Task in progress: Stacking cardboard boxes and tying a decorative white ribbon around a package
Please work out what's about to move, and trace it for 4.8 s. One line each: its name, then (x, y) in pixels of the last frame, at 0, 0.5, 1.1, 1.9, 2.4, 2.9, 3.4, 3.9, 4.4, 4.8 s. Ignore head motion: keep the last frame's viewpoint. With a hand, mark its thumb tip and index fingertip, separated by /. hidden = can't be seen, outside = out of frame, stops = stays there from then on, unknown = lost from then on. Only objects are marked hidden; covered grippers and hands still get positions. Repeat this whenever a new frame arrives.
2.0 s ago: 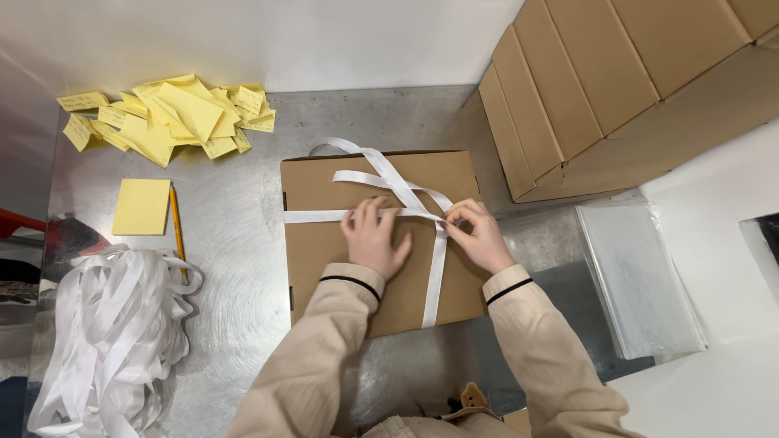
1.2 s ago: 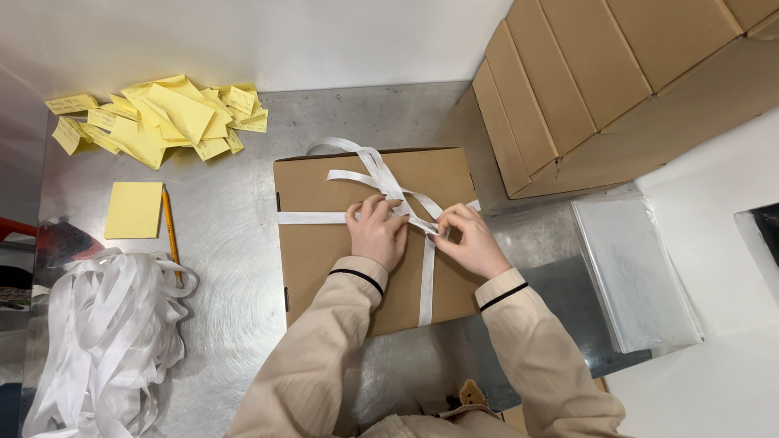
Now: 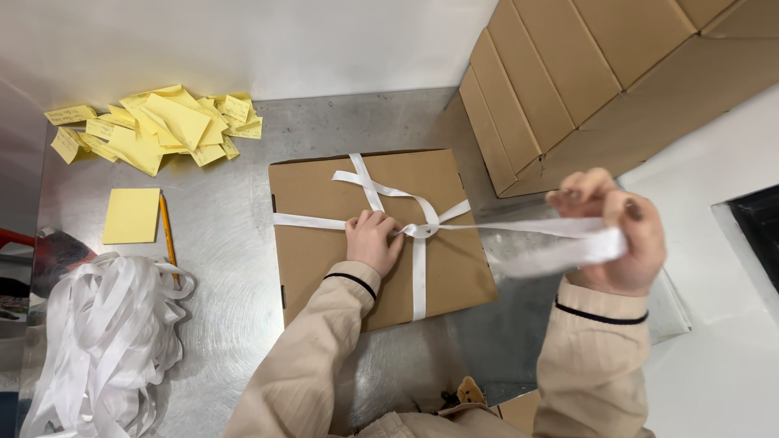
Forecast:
white ribbon: (428, 229) (402, 222) (382, 233) (377, 223) (389, 168) (401, 98) outside (530, 26) (452, 89) (304, 93)
left hand: (401, 233)/(398, 234) (384, 270)/(379, 273) (346, 273)/(339, 270) (335, 230)/(326, 239) (371, 167)/(356, 189) (386, 183)/(382, 177) (486, 136)/(496, 118) (379, 120)/(338, 147) (226, 86)/(201, 116) outside
right hand: (623, 205)/(608, 239) (476, 235)/(471, 226) (411, 236)/(413, 225) (428, 224)/(434, 229) (398, 191)/(389, 187) (396, 55)/(442, 123) outside outside outside (668, 179)/(672, 195)

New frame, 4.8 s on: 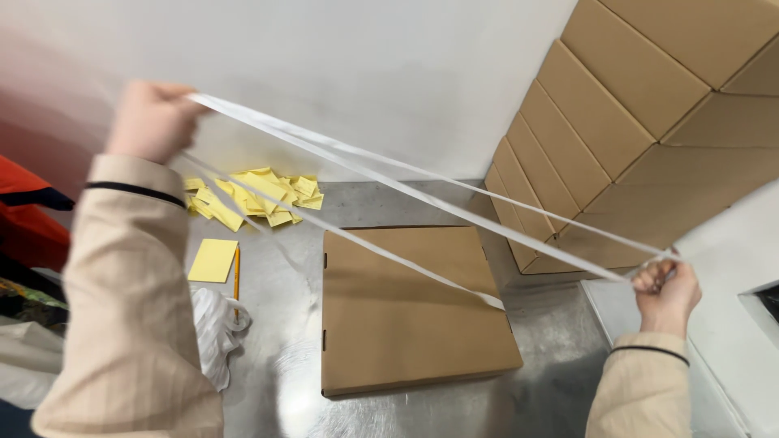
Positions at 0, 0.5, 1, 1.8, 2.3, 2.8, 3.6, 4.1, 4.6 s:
white ribbon: (365, 173) (345, 234) (369, 218) (404, 240) (425, 214) (398, 231) (175, 341) (181, 321) hidden
left hand: (217, 106)/(213, 115) (248, 112)/(241, 126) (376, 119)/(390, 121) (421, 277)/(398, 206) (423, 244)/(414, 258) (392, 216)/(411, 208) (198, 319)/(189, 317) (208, 318)/(170, 313) (260, 263)/(234, 245)
right hand: (667, 262)/(673, 275) (525, 297)/(532, 262) (341, 252)/(339, 234) (394, 233)/(401, 234) (483, 170)/(491, 171) (441, 270)/(439, 266) (385, 310)/(374, 307) (393, 304)/(386, 301) (479, 253)/(483, 242)

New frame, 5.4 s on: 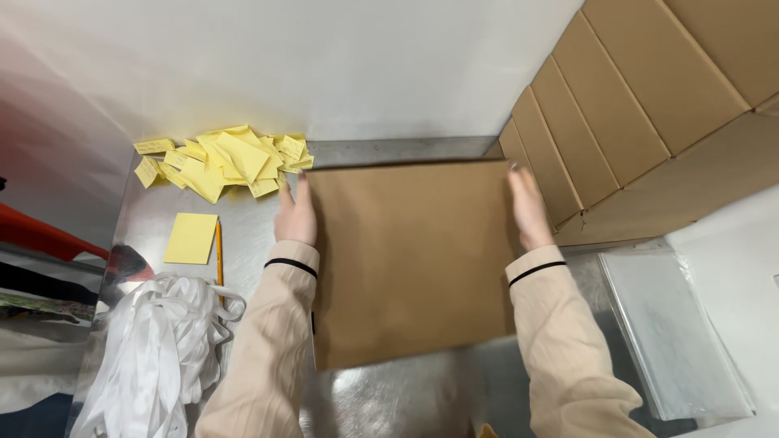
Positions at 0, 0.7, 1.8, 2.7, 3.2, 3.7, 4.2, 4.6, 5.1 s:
brown cardboard box with hinged lid: (411, 258) (445, 248) (416, 256) (416, 259) (416, 272) (418, 275) (411, 257) (414, 217) (412, 203)
left hand: (303, 169)/(288, 185) (297, 271)/(284, 241) (339, 320)/(322, 314) (338, 326)/(322, 317) (340, 331)/(319, 350) (340, 340)/(318, 371) (306, 228)/(309, 204) (329, 164)/(299, 136) (347, 158)/(308, 138)
right hand: (512, 163)/(524, 168) (595, 256)/(603, 230) (504, 300)/(515, 305) (505, 309)/(518, 307) (500, 321)/(519, 323) (528, 321)/(538, 327) (683, 226)/(620, 201) (551, 152)/(597, 127) (489, 137)/(548, 98)

